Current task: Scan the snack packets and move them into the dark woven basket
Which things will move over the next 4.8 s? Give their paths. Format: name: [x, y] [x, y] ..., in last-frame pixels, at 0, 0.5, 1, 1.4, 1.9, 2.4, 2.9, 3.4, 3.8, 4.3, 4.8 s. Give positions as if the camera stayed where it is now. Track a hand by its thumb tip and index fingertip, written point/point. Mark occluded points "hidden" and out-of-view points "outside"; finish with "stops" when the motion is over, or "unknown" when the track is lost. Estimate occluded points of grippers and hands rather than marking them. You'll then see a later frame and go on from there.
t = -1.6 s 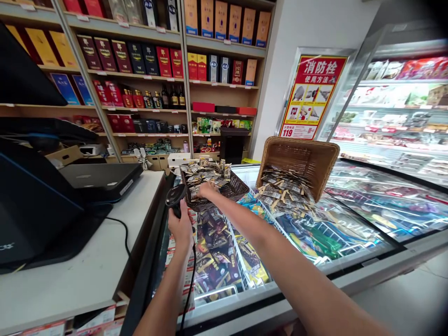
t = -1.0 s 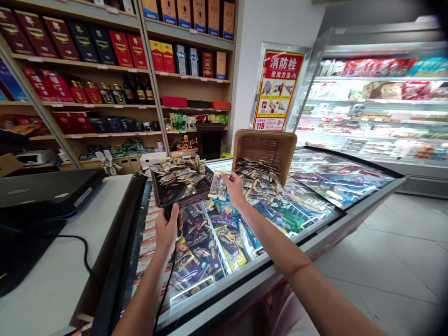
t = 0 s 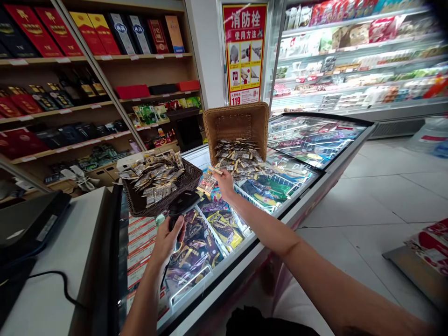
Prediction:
black barcode scanner: [181, 205] [183, 207] [181, 205] [176, 206] [112, 221] [116, 220] [140, 210] [173, 203] [186, 206] stops
snack packet: [209, 181] [210, 180] [220, 167] hidden hidden hidden hidden hidden hidden hidden hidden
snack packet: hidden hidden hidden hidden hidden [162, 188] [197, 180] [216, 176] [217, 182] stops
left hand: [185, 216]/[182, 228] [187, 216]/[184, 231] [184, 216]/[183, 228] [179, 215]/[180, 225] [124, 223]/[134, 229] [128, 220]/[136, 227] [147, 217]/[153, 220] [178, 213]/[176, 221] [188, 218]/[184, 228] stops
right hand: [212, 170]/[215, 173] [213, 169]/[217, 172] [218, 167]/[222, 165] [230, 164]/[230, 158] [162, 184]/[165, 182] [154, 197]/[161, 187] [198, 186]/[196, 175] [213, 169]/[216, 171] [211, 173]/[217, 175] stops

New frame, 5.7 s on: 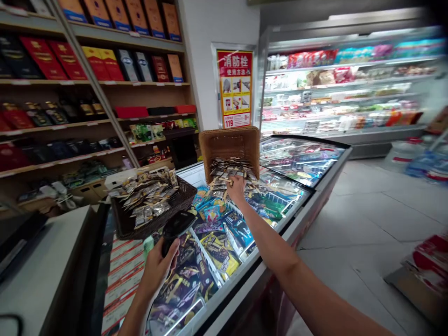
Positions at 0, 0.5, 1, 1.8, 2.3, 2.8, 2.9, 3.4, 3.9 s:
black barcode scanner: [176, 227] [92, 248] [99, 245] [190, 230] [186, 227] [185, 227] [183, 226] [175, 226] [139, 230]
snack packet: hidden hidden [154, 202] [217, 191] [217, 192] [217, 191] [216, 191] [233, 177] hidden
left hand: [179, 238]/[176, 250] [102, 244]/[113, 253] [109, 244]/[120, 252] [190, 243]/[185, 254] [187, 240]/[181, 253] [186, 240]/[182, 253] [184, 239]/[181, 252] [179, 235]/[177, 251] [149, 233]/[150, 245]
right hand: [228, 182]/[227, 180] [163, 208]/[167, 206] [158, 214]/[159, 206] [217, 181]/[223, 191] [219, 183]/[224, 190] [218, 183]/[223, 191] [217, 183]/[220, 190] [231, 173]/[234, 171] [222, 180]/[224, 173]

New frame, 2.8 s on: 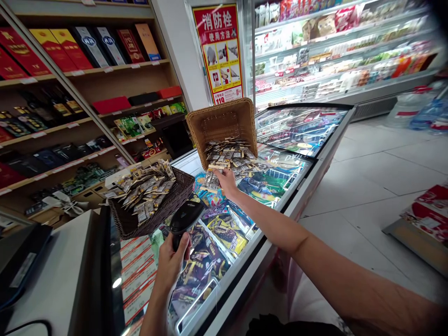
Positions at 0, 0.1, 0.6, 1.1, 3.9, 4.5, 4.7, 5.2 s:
black barcode scanner: [184, 219] [182, 219] [173, 220] [135, 231] [174, 221] [175, 221] [165, 222] [90, 253]
snack packet: [214, 177] [213, 178] [228, 160] hidden hidden hidden hidden hidden
left hand: [187, 232]/[186, 244] [185, 231]/[185, 243] [178, 230]/[181, 243] [146, 233]/[151, 243] [179, 231]/[178, 245] [180, 232]/[178, 245] [170, 230]/[172, 243] [98, 252]/[118, 257]
right hand: [213, 169]/[220, 177] [212, 170]/[216, 176] [226, 156]/[229, 154] [218, 165]/[219, 158] [205, 171]/[208, 175] unknown

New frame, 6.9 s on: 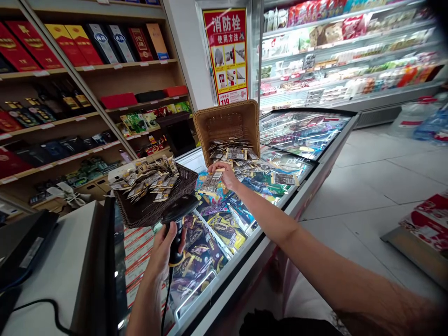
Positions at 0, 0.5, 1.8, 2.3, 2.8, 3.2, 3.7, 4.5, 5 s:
black barcode scanner: [178, 213] [177, 213] [114, 226] [129, 222] [173, 212] [182, 211] [180, 210] [156, 213] [107, 229]
snack packet: hidden hidden hidden [168, 177] [207, 179] [210, 179] [210, 180] [218, 179] hidden
left hand: [180, 220]/[179, 230] [181, 223]/[177, 230] [120, 226]/[133, 234] [134, 222]/[144, 230] [176, 222]/[176, 234] [184, 223]/[183, 236] [181, 222]/[181, 234] [160, 217]/[161, 227] [114, 228]/[128, 236]

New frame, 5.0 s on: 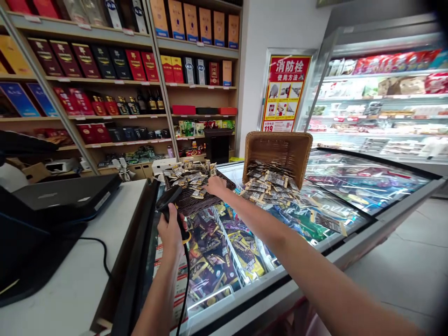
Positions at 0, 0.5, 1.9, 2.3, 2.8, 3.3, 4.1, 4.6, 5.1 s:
black barcode scanner: [169, 199] [172, 200] [218, 205] [212, 203] [183, 196] [157, 199] [157, 200] [153, 198] [158, 200]
snack packet: hidden hidden [241, 190] [247, 188] [253, 188] hidden hidden hidden hidden
left hand: [176, 200]/[177, 212] [181, 201]/[181, 213] [221, 216]/[211, 228] [216, 210]/[208, 223] [190, 199]/[186, 209] [164, 200]/[165, 213] [165, 199]/[166, 212] [158, 197]/[160, 209] [166, 198]/[166, 209]
right hand: [203, 188]/[207, 187] [200, 191]/[203, 187] [248, 180]/[250, 184] [258, 182]/[255, 185] [254, 188]/[254, 182] [180, 181]/[180, 174] [182, 189]/[181, 186] unknown

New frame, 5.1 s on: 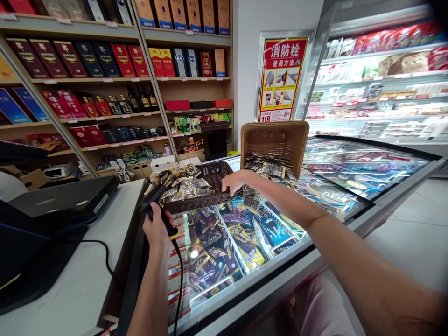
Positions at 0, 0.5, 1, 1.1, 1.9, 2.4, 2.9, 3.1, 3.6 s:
black barcode scanner: [152, 200] [177, 196] [183, 194] [190, 195] [217, 204] [215, 203] [210, 200] [212, 201] [221, 205]
snack packet: hidden [201, 185] [219, 175] [232, 181] [247, 184] [241, 191] [228, 181] [235, 184] [238, 188]
left hand: [159, 198]/[161, 208] [183, 199]/[184, 207] [190, 200]/[187, 209] [195, 202]/[191, 211] [220, 211]/[215, 221] [217, 210]/[212, 222] [213, 207]/[207, 218] [215, 207]/[210, 220] [224, 213]/[218, 228]
right hand: [222, 196]/[222, 190] [207, 196]/[206, 189] [223, 173]/[225, 170] [234, 174]/[236, 173] [250, 171]/[256, 180] [244, 180]/[249, 185] [231, 172]/[235, 175] [238, 173]/[242, 176] [243, 177]/[247, 182]

